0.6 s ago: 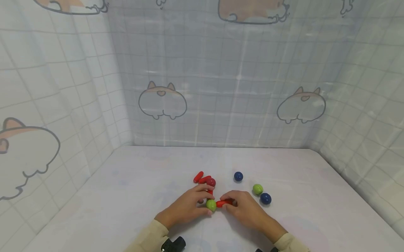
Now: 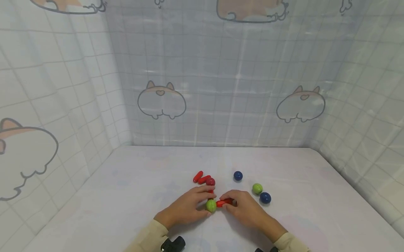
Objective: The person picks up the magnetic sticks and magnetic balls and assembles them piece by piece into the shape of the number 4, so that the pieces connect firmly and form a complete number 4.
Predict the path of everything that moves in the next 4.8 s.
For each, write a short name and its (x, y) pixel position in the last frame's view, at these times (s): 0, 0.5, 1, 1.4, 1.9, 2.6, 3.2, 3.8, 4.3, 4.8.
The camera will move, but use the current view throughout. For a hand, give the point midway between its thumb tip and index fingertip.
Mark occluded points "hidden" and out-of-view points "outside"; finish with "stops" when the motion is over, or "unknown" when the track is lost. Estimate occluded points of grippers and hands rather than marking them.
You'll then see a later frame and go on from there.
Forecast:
left hand: (208, 207) (205, 200) (205, 198) (205, 198) (210, 204) (211, 207) stops
right hand: (215, 207) (215, 207) (215, 206) (215, 206) (215, 206) (216, 206) (221, 204) (253, 192) (260, 194) (254, 199)

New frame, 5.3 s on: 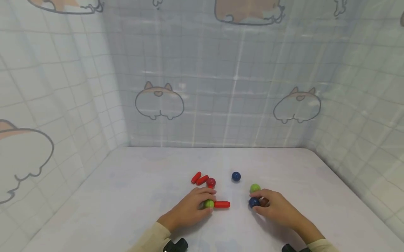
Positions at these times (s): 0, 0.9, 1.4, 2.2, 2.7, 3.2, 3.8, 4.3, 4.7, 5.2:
blue magnetic ball: (254, 203) (240, 200) (238, 202) (235, 204) stops
left hand: (210, 208) (210, 208) (210, 208) (212, 209) (214, 207) (214, 206) (215, 207) (214, 207) (210, 198) (196, 181)
right hand: (247, 205) (232, 203) (229, 206) stops

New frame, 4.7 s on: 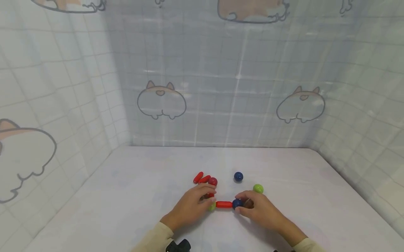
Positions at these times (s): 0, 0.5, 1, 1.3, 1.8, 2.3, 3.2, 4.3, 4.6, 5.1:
red magnetic stick: (198, 177) (198, 177) (198, 178) (199, 176) (198, 175) (207, 168) (224, 174) (234, 187) (236, 189) (236, 192)
left hand: (212, 199) (198, 181) (194, 173) (196, 176) (194, 172) (202, 165) (219, 171) (230, 183) (232, 185) (232, 189)

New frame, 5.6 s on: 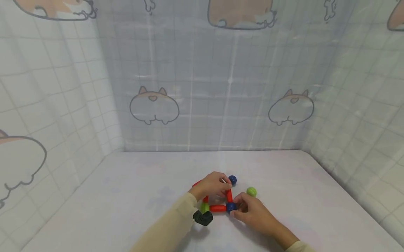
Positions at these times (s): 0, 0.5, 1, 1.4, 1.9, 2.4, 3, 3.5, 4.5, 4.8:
blue magnetic ball: (232, 180) (232, 180) (232, 180) (236, 183) (235, 185) (235, 178) (228, 176) (223, 175) (222, 181) (223, 184)
left hand: (226, 188) (227, 177) (230, 175) (237, 179) (235, 184) (233, 176) (225, 175) (221, 175) (218, 185) (218, 187)

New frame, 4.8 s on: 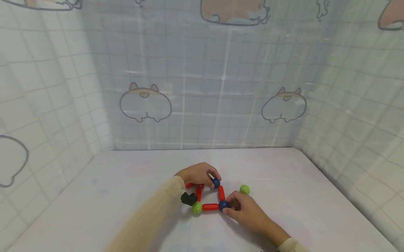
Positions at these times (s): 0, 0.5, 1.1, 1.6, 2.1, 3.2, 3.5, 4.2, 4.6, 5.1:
green magnetic ball: (197, 208) (197, 208) (197, 208) (197, 208) (197, 208) (199, 204) (200, 203) (199, 203) (199, 202) (200, 200)
blue magnetic ball: (216, 183) (217, 182) (219, 182) (221, 184) (220, 182) (217, 182) (219, 182) (223, 182) stops
left hand: (211, 186) (213, 186) (214, 186) (217, 188) (214, 182) (201, 210) (202, 210) (201, 209) (202, 207) (201, 205)

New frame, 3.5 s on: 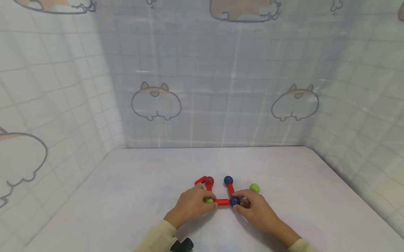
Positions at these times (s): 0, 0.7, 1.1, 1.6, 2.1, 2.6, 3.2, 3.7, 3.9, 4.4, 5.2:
left hand: (212, 207) (210, 207) (212, 204) (211, 202) (210, 197) (191, 183) (195, 185) (192, 187) (191, 188) (199, 185) (198, 186)

